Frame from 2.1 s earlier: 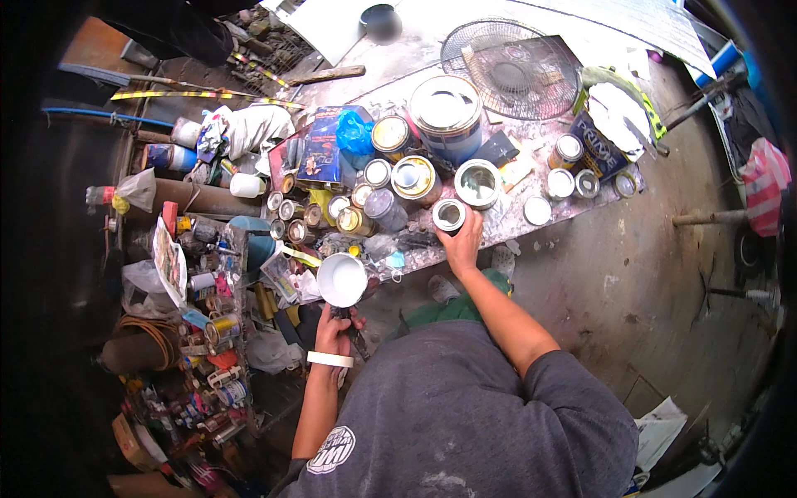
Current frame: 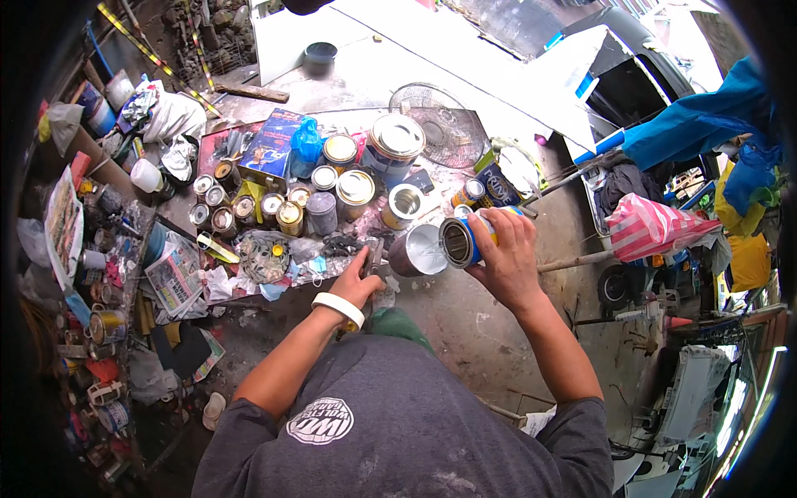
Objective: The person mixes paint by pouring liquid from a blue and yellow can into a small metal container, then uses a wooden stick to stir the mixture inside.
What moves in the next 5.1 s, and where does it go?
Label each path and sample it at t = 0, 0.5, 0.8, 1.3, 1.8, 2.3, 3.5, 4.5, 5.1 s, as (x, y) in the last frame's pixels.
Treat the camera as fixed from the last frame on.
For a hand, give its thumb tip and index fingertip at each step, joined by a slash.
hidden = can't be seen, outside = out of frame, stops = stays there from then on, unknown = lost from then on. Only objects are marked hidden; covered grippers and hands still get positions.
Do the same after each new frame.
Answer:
spray gun with metal paint cup: (416, 251) (418, 252) (420, 253) (424, 254) (351, 245) (305, 258) (415, 233) (441, 282) (420, 299)
small blue and yellow can: (479, 237) (479, 236) (482, 238) (478, 241) (417, 227) (377, 217) stops
flat stirring stick: hidden hidden hidden hidden hidden hidden (526, 182) (482, 279) (451, 296)
left hand: (381, 284)/(365, 248) (383, 284)/(368, 248) (385, 283)/(369, 249) (389, 281)/(376, 251) (327, 284)/(323, 251) (287, 298)/(280, 276) (405, 262)/(406, 248) (411, 291)/(411, 285) (383, 306)/(388, 298)
right hand: (471, 260)/(470, 217) (472, 260)/(470, 216) (473, 261)/(473, 217) (469, 268)/(488, 220) (402, 239)/(429, 217) (362, 232)/(387, 215) (530, 195)/(528, 194) (490, 288)/(494, 282) (463, 305)/(466, 298)

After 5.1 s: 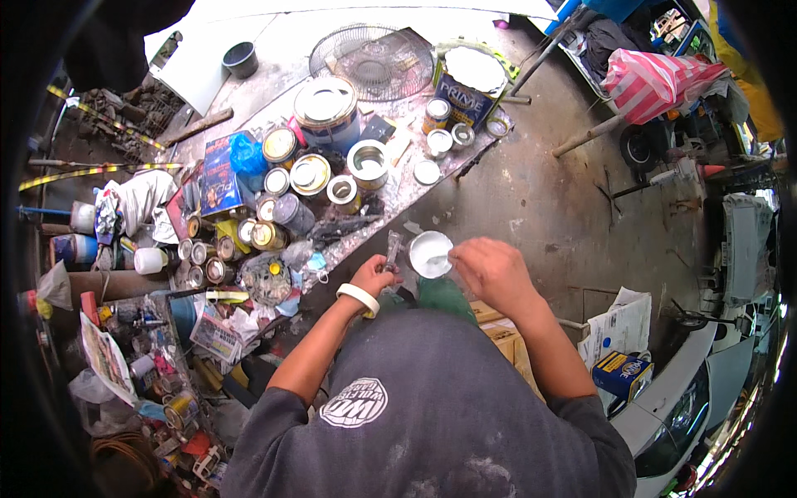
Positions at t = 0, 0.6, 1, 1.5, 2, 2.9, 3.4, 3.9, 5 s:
spray gun with metal paint cup: (427, 254) (430, 263) (436, 266) (439, 267) (442, 268) (445, 266) (448, 264) stops
flat stirring stick: (440, 258) (446, 264) (448, 281) (459, 269) (465, 264) (464, 274) (471, 262) (476, 260) (478, 260)
left hand: (392, 277)/(394, 266) (393, 283)/(397, 273) (397, 285)/(401, 274) (400, 285)/(404, 274) (402, 284)/(406, 274) (405, 284)/(409, 272) stops
right hand: (458, 262)/(457, 254) (457, 272)/(459, 264) (462, 286)/(465, 277) (474, 278)/(475, 271) (480, 280)/(481, 272) (479, 283)/(482, 277) (486, 276)/(486, 268) (490, 272)/(491, 264) (492, 274)/(491, 265)

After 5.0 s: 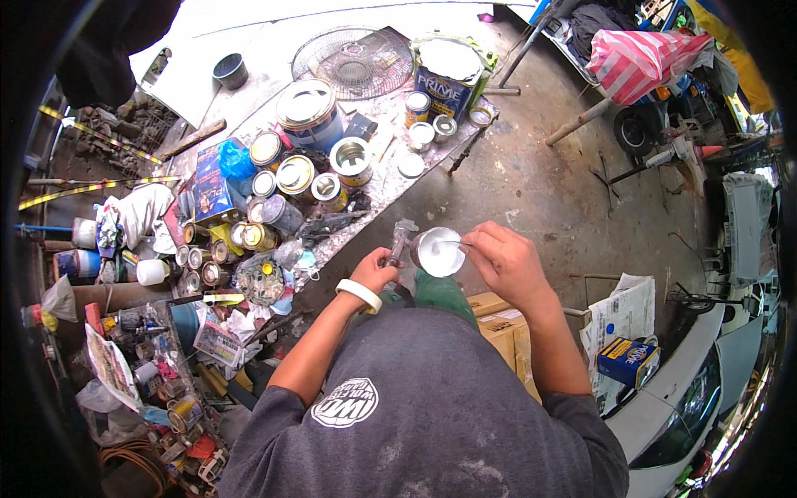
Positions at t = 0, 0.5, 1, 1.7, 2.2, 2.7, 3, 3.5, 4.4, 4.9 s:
spray gun with metal paint cup: (436, 251) (436, 250) (435, 251) (436, 248) (438, 248) (441, 252) (442, 254) (446, 256) (471, 274) (516, 262)
flat stirring stick: (452, 243) (452, 249) (446, 258) (446, 244) (455, 236) (462, 246) (463, 246) (470, 258) (504, 273) (550, 238)
left hand: (395, 273)/(399, 261) (393, 272)/(398, 260) (394, 272)/(398, 261) (395, 270)/(399, 259) (395, 271)/(399, 260) (399, 274)/(403, 263) (400, 275)/(404, 264) (403, 276)/(407, 265) (432, 283)/(436, 272) (483, 258)/(488, 249)
right hand: (468, 256)/(466, 247) (468, 263)/(467, 254) (462, 265)/(463, 256) (466, 256)/(465, 246) (471, 249)/(471, 240) (477, 257)/(477, 247) (480, 257)/(479, 249) (484, 265)/(485, 257) (515, 282)/(518, 276) (554, 256)/(559, 244)

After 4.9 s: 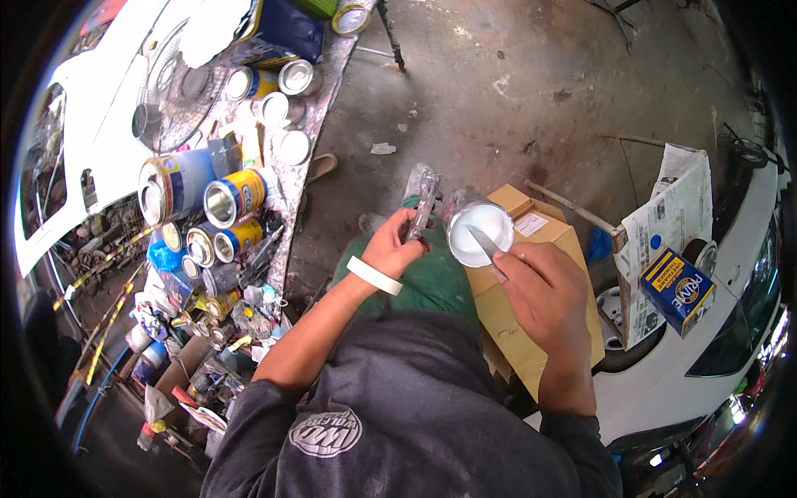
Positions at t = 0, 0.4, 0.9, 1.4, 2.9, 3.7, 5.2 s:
spray gun with metal paint cup: (474, 230) (512, 199) (483, 176) (434, 205) (407, 240) (406, 242) (396, 245)
flat stirring stick: (486, 244) (532, 191) (501, 181) (423, 244) (382, 326) (364, 347) (355, 353)
left hand: (419, 249)/(427, 224) (450, 212)/(457, 193) (428, 198)/(433, 178) (384, 240)/(386, 219) (363, 279)/(364, 262) (362, 280)/(365, 262) (357, 284)/(360, 266)
right hand: (500, 276)/(501, 260) (542, 224)/(547, 202) (523, 206)/(527, 190) (446, 254)/(440, 244) (413, 340)/(414, 332) (384, 354)/(384, 348) (377, 356)/(373, 351)

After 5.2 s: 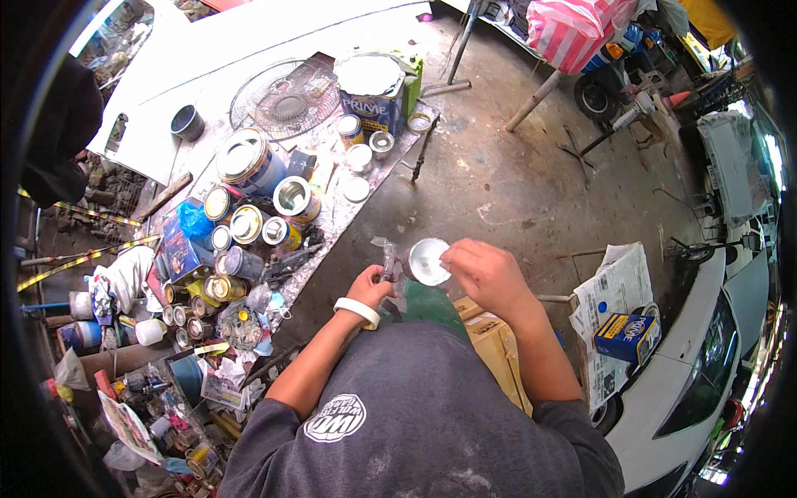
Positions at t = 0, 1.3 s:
flat stirring stick: (437, 264) (437, 246)

